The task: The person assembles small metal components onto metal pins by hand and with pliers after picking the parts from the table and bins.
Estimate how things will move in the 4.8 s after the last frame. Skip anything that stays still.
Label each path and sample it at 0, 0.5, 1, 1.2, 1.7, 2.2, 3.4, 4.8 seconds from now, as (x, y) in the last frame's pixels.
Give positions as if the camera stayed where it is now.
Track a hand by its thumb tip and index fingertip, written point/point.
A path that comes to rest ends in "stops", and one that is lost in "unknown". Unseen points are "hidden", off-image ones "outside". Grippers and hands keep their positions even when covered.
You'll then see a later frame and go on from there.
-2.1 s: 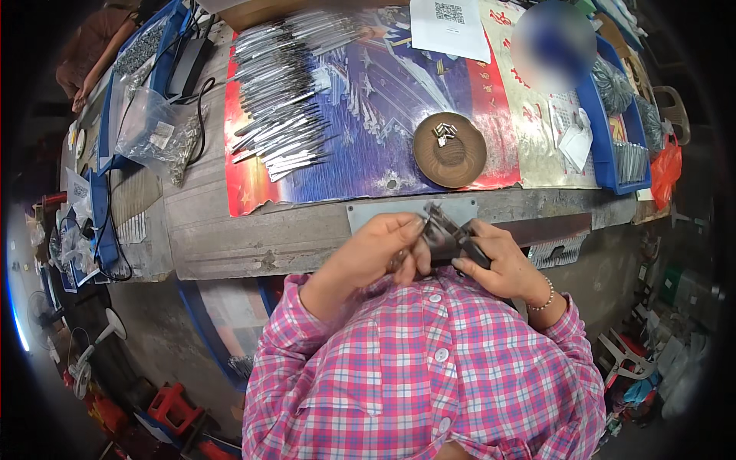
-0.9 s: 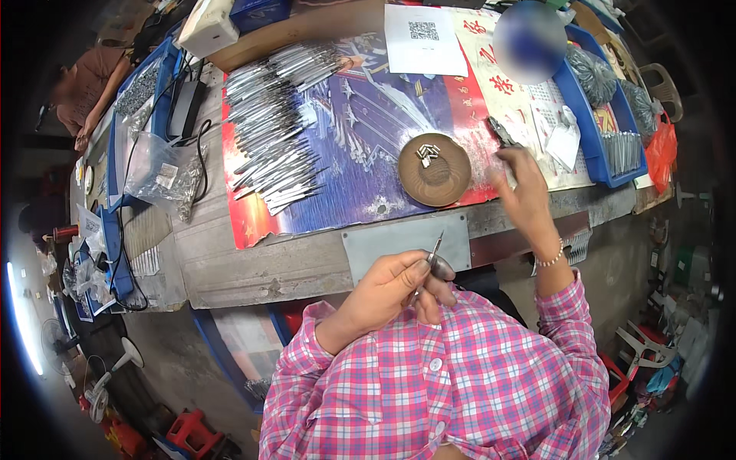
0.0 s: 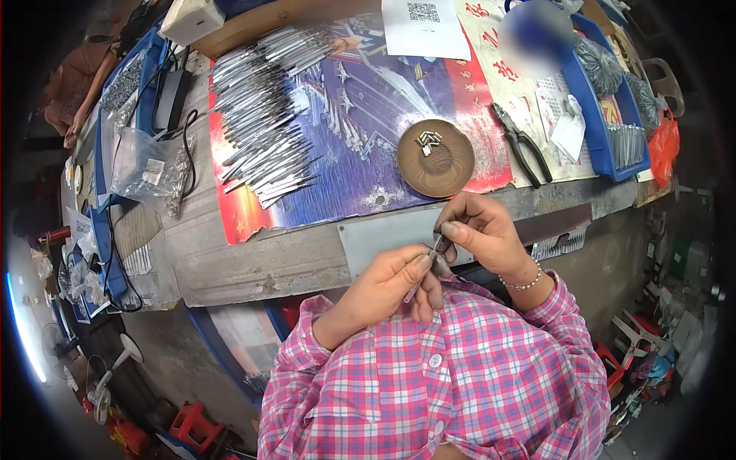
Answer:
slim pointed metal pin: (423, 270) (427, 271) (419, 275) (421, 272) (421, 270) (423, 275) (415, 260) (344, 292)
left hand: (426, 256)/(442, 275) (429, 264)/(438, 287) (416, 261)/(433, 286) (417, 255)/(435, 280) (417, 253)/(431, 282) (422, 262)/(434, 291) (423, 268)/(421, 266) (313, 288)/(328, 281)
right hand: (451, 224)/(444, 227) (490, 176)/(482, 180) (460, 213)/(452, 221) (448, 231)/(443, 233) (450, 222)/(442, 226) (450, 230)/(450, 231) (450, 223)/(431, 242) (372, 294)/(368, 280)

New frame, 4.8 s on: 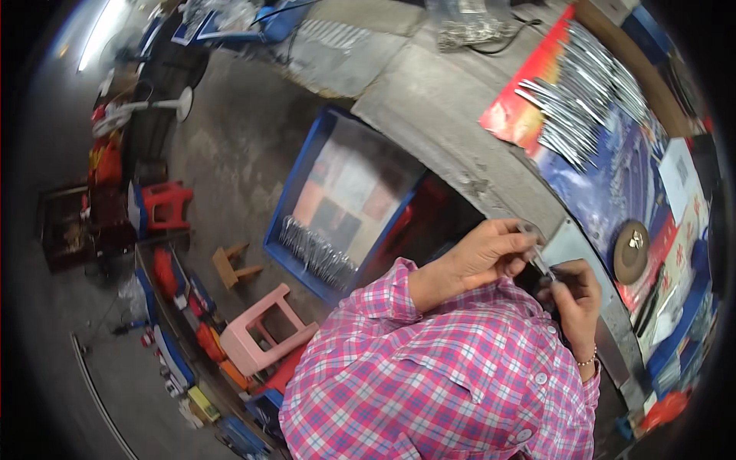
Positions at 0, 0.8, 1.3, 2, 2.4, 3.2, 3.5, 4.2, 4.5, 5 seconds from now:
slim pointed metal pin: (537, 260) (297, 228) hidden hidden hidden hidden hidden hidden hidden hidden
slim pointed metal pin: hidden hidden hidden hidden hidden hidden (630, 113) (631, 124) (646, 123) (579, 239)
left hand: (527, 232)/(535, 239) (309, 236)/(301, 233) (342, 182)/(336, 182) (574, 229)/(571, 218) (613, 170)/(618, 172) (618, 113)/(619, 109) (621, 116)/(623, 112) (621, 134)/(622, 130) (639, 123)/(645, 119) (581, 233)/(590, 225)
right hand: (553, 283)/(557, 271) (520, 288)/(521, 271) (541, 289)/(543, 271) (620, 315)/(622, 312) (614, 312)/(618, 310) (611, 311)/(617, 308) (611, 310)/(617, 309) (613, 308)/(619, 306) (612, 305)/(618, 305) (633, 283)/(637, 278)

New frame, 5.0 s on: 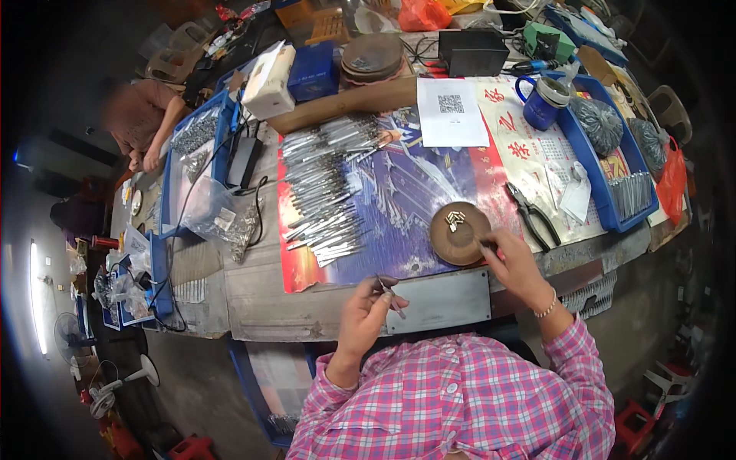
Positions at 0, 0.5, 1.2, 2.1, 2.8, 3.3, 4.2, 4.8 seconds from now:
slim pointed metal pin: (391, 299) (397, 311) (423, 306) (431, 313) (430, 314) (422, 296) (423, 285) (419, 287)
small metal sleeve: hidden hidden (452, 266) (435, 298) (434, 303) hidden hidden hidden
left hand: (387, 295)/(392, 281) (397, 311)/(404, 293) (423, 308)/(433, 300) (429, 306)/(435, 306) (430, 313)/(438, 308) (428, 298)/(427, 299) (434, 292)/(432, 292) (429, 290)/(422, 286)
right hand: (488, 248)/(489, 240) (467, 227)/(468, 222) (458, 259)/(453, 250) (439, 295)/(434, 279) (437, 302)/(436, 301) (429, 292)/(439, 291) (431, 285)/(435, 285) (428, 281)/(436, 281)

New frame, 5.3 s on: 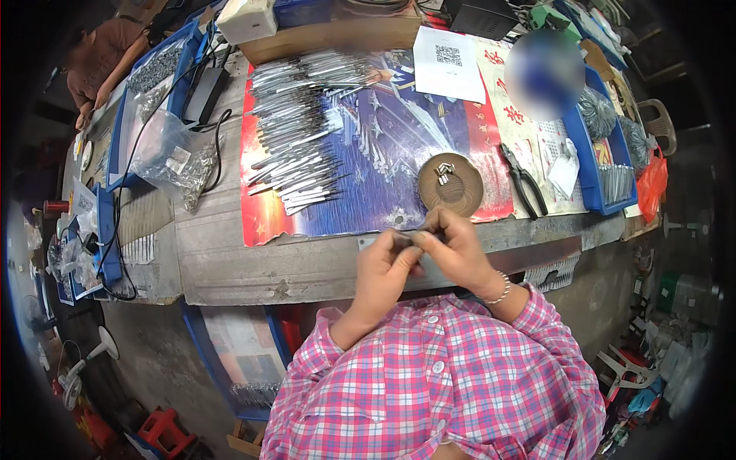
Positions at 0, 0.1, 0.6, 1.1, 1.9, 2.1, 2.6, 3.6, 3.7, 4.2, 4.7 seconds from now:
slim pointed metal pin: (406, 236) (400, 238) (409, 241) (417, 245) (415, 251) (416, 254) (414, 249) (425, 279) (425, 280) (424, 271) (428, 268)
left hand: (416, 249)/(415, 247) (420, 252)/(417, 251) (419, 251)/(417, 254) (417, 247)/(416, 242) (410, 232)/(416, 234) (411, 238)/(412, 233) (412, 235)/(413, 236) (422, 266)/(436, 282) stops
right hand: (417, 237)/(427, 237) (414, 234)/(421, 236) (419, 241)/(428, 240) (410, 268)/(398, 263) (413, 271)/(413, 290) (408, 261)/(409, 262) (404, 258)/(405, 261) (436, 252)/(433, 250) (436, 255)/(432, 253) (449, 229)/(439, 232) (445, 236)/(441, 236)

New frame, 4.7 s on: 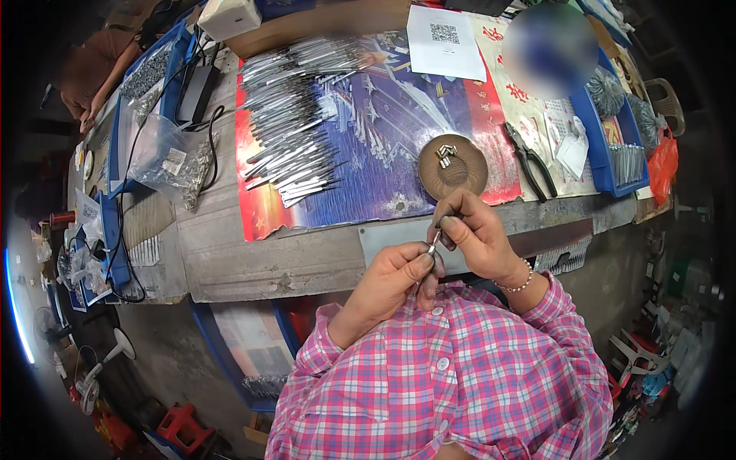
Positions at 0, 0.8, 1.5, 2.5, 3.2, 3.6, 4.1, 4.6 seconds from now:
black-handled pliers: (528, 156) (528, 156) (529, 173) (472, 246) (473, 243) (467, 243) (461, 236) (465, 250)
slim pointed metal pin: (428, 258) (432, 261) (429, 244) (432, 247) (431, 241) (426, 238) (423, 219) (428, 242)
small metal sleeve: (432, 248) (435, 251) (432, 229) (437, 237) (435, 235) (429, 231) hidden hidden
left hand: (426, 256)/(439, 272) (432, 257)/(444, 272) (429, 235)/(449, 243) (433, 243)/(453, 247) (437, 243)/(444, 258) (433, 236)/(439, 251) (420, 223)/(416, 220) (426, 238)/(432, 260)
right hand: (445, 224)/(440, 224) (451, 230)/(449, 226) (540, 181)/(528, 191) (477, 283)/(459, 261) (466, 275)/(469, 254) (460, 270)/(468, 254) (453, 259)/(464, 246) (462, 279)/(467, 260)

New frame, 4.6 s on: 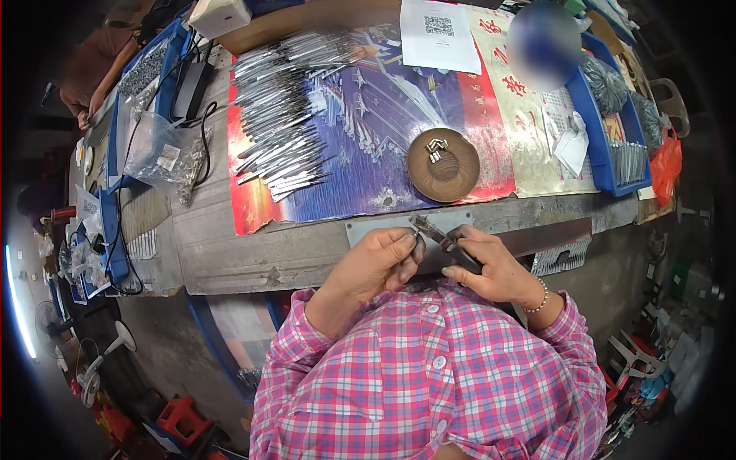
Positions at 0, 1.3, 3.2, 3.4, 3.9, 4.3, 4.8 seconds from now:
black-handled pliers: (452, 247) (517, 153) (521, 159) stops
slim pointed metal pin: (414, 238) (432, 244) (413, 261) (413, 258) (265, 323) (248, 376) hidden
small metal sleeve: hidden (436, 239) (416, 257) hidden hidden hidden hidden
left hand: (411, 234)/(418, 257) (432, 246)/(447, 254) (414, 265)/(421, 282) (411, 269)/(416, 284) (256, 322)/(260, 316) (256, 376)/(253, 377) (220, 334)/(219, 331)
right hand: (450, 276)/(456, 257) (513, 166)/(530, 156) (456, 202)/(454, 197) (423, 244)/(421, 240) (347, 301)/(344, 280) (344, 306)/(344, 292) (377, 284)/(375, 272)

